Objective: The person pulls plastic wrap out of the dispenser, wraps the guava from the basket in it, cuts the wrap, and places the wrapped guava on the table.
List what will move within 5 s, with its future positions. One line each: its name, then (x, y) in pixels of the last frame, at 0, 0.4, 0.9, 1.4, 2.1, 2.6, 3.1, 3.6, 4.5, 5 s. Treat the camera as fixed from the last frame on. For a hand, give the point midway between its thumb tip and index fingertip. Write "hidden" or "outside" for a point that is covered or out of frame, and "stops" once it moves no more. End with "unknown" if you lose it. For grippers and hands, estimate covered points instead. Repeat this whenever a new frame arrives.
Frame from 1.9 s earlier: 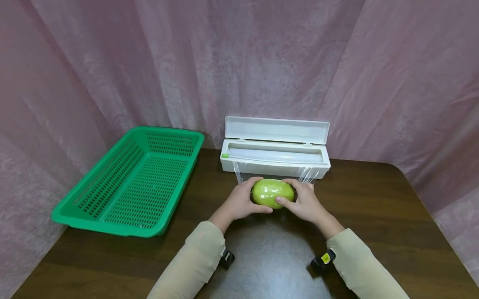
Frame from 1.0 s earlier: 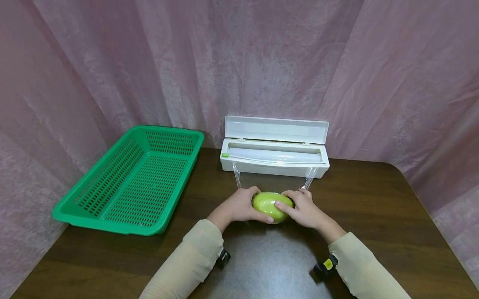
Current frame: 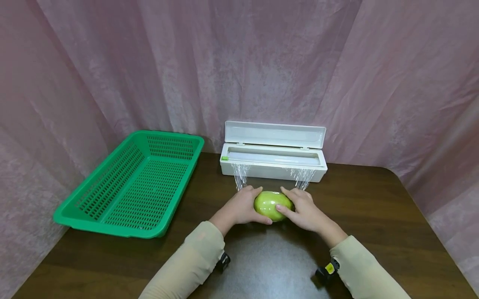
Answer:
green guava: (272, 206) (271, 201) (268, 199) (265, 196) (253, 194) stops
left hand: (265, 204) (264, 201) (262, 193) (250, 177) (228, 157) stops
right hand: (275, 197) (273, 196) (273, 189) (262, 181) (243, 171) (230, 162) (227, 159) (225, 160) (229, 159) (230, 160)

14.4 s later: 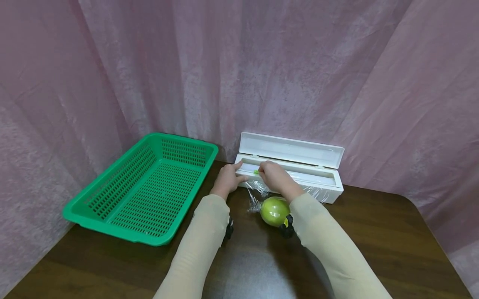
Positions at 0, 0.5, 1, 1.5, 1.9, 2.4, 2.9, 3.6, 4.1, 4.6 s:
right hand: (257, 173) (257, 173) (258, 174) (259, 174) (260, 174) (261, 174) (263, 175) stops

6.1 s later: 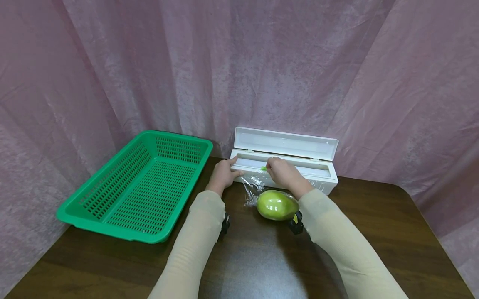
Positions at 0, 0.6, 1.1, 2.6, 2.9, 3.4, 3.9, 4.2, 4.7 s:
right hand: (264, 170) (266, 170) (267, 170) (270, 171) (270, 171) stops

